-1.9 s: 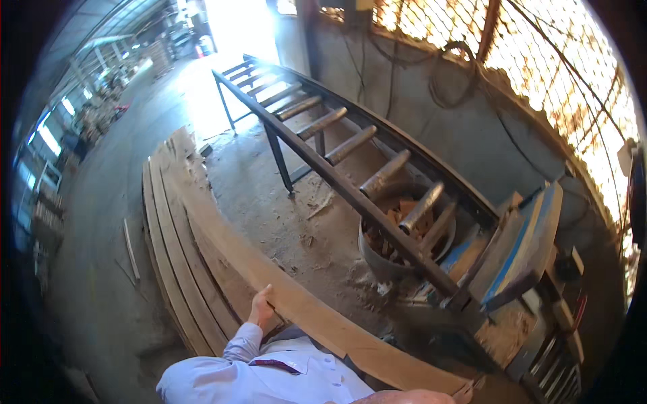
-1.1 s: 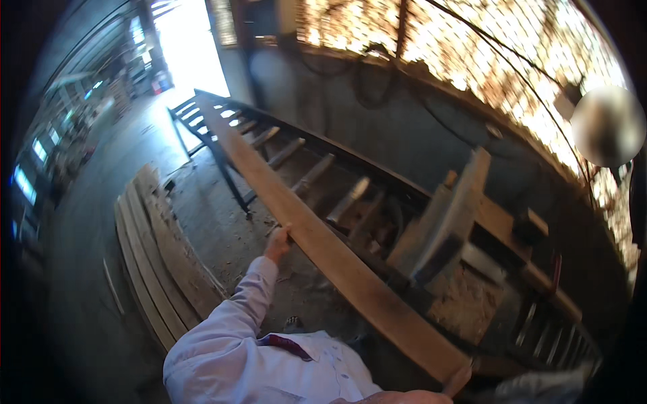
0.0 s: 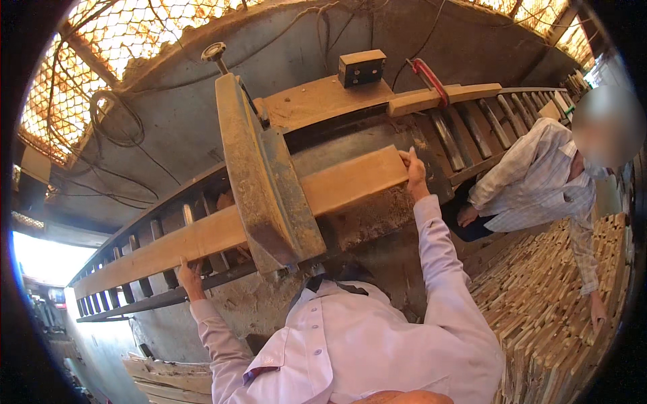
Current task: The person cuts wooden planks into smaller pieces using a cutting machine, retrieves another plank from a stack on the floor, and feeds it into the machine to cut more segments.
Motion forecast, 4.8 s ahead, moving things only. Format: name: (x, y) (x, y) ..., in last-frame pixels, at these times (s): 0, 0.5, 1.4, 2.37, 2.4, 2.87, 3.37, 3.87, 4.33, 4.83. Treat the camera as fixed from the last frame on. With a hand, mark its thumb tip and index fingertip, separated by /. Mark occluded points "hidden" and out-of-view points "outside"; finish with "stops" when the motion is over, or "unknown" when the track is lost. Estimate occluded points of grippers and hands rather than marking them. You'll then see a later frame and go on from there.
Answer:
long wooden plank: (207, 235) (206, 217) (196, 198) (185, 217) (183, 218) (176, 232) hidden hidden hidden hidden
left hand: (179, 256)/(185, 254) (198, 231)/(206, 237) (203, 206)/(211, 206) (173, 238)/(174, 248) (174, 240)/(176, 251) (208, 228)/(216, 234) unknown
right hand: (412, 148)/(396, 151) (398, 148)/(405, 142) (395, 138)/(399, 133) (343, 165)/(344, 155) (339, 168)/(339, 157) (316, 194)/(309, 184) (421, 172)/(430, 161) stops

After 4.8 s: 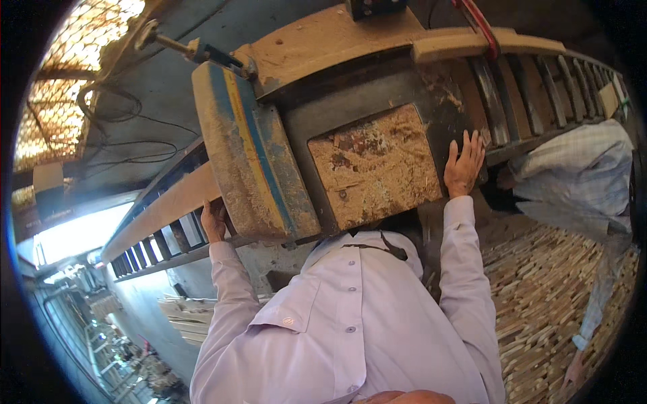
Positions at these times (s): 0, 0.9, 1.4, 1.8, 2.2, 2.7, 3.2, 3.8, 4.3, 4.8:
long wooden plank: hidden (178, 200) (179, 198) (190, 190) (181, 193) stops
small dark wood offcut: hidden hidden hidden (318, 119) (326, 115) (348, 103) (359, 191) hidden hidden hidden

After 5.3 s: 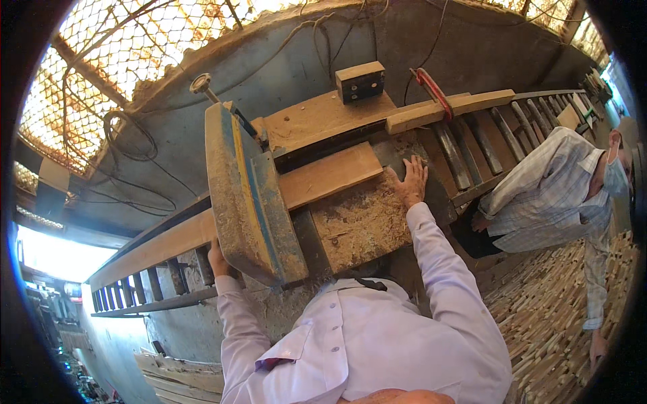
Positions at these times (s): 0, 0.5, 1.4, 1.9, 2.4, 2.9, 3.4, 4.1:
long wooden plank: (200, 229) (199, 229) (219, 219) (219, 218) (221, 220) (193, 233) (186, 236) (195, 234)
short wooden board: hidden hidden hidden hidden hidden (342, 170) (409, 172) (467, 167)
right hand: (391, 171)/(408, 159) (391, 165)/(409, 155) (397, 162)/(414, 154) (397, 162)/(413, 154) (402, 162)/(410, 160) (336, 183)/(335, 186) (424, 177)/(422, 181) (401, 206)/(404, 198)

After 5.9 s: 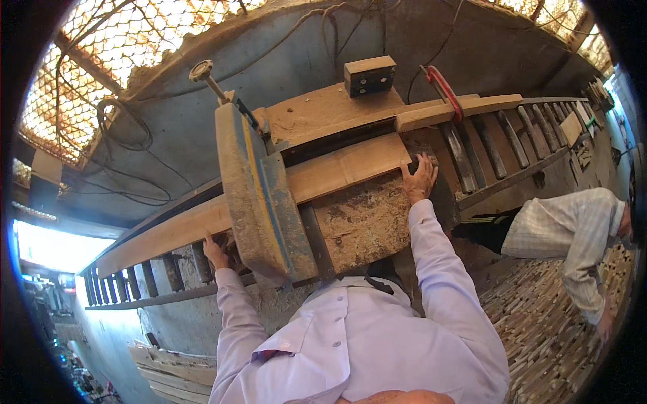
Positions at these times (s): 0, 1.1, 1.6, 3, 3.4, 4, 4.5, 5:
long wooden plank: (215, 215) (223, 214) (182, 238) (211, 225) (204, 227) (203, 225) (208, 225) (225, 212)
short wooden board: hidden hidden (350, 178) (469, 185) (469, 185) (469, 185) hidden hidden
left hand: (205, 231)/(211, 231) (204, 231)/(210, 235) (205, 234)/(212, 234) (231, 237)/(233, 233) (212, 234)/(218, 231) (211, 236)/(223, 235) (204, 238)/(213, 242) (204, 235)/(213, 234)
right hand: (403, 163)/(419, 154) (399, 163)/(410, 157) (409, 188)/(416, 179) (390, 175)/(406, 162) (391, 167)/(405, 153) (397, 163)/(409, 151) (398, 159)/(409, 149) (402, 160)/(413, 150)

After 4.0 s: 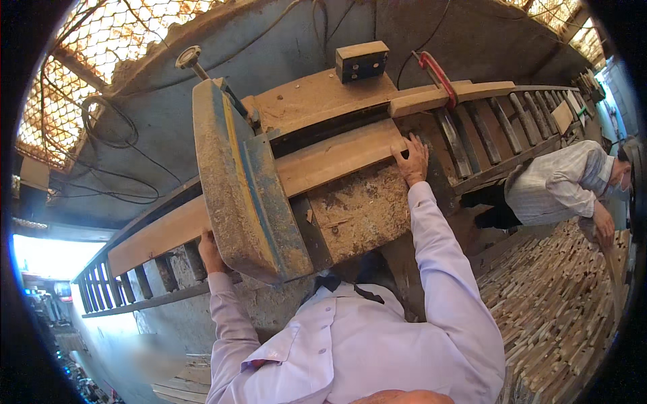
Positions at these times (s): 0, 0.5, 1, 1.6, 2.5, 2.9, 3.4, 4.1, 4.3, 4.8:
long wooden plank: (197, 217) (202, 217) (219, 203) (212, 208) (168, 241) (173, 229) (276, 183) (284, 173) (264, 186) (258, 189)
short wooden board: hidden hidden hidden (345, 153) (420, 163) (488, 157) stops
left hand: (205, 228)/(217, 226) (198, 231)/(207, 235) (198, 227)/(208, 226) (196, 232)/(206, 232) (198, 239)/(200, 239) (205, 225)/(210, 224) (190, 241)/(199, 235) (213, 225)/(219, 219) (208, 228)/(212, 225) (195, 230)/(202, 230)
right hand: (394, 149)/(406, 138) (395, 145)/(406, 135) (399, 147)/(410, 136) (409, 149)/(413, 143) (436, 161)/(436, 158) (455, 176)/(458, 173) (385, 168)/(397, 154) (390, 151)/(404, 141) (398, 152)/(405, 145) (395, 150)/(408, 141)

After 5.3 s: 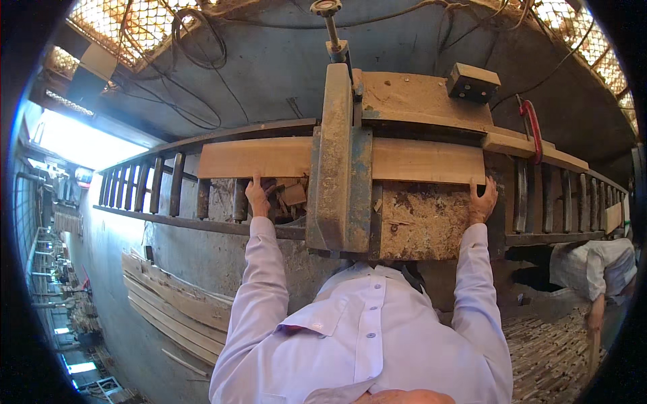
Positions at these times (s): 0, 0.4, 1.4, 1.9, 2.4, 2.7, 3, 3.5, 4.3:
long wooden plank: (342, 159) (342, 158) (252, 160) (289, 164) (377, 165) (406, 165) (421, 167) (425, 166) hidden
short wooden board: hidden hidden (434, 185) (524, 211) (529, 218) stops
left hand: (256, 171)/(262, 173) (255, 172)/(262, 173) (263, 175)/(260, 171) (292, 186)/(289, 182) (254, 179)/(254, 173) unknown
right hand: (474, 180)/(488, 176) (475, 180)/(489, 177) (449, 207)/(449, 203) (484, 207)/(488, 202) (426, 192)/(445, 180) (460, 191)/(477, 184) (474, 183)/(493, 184) (479, 181)/(499, 183) unknown

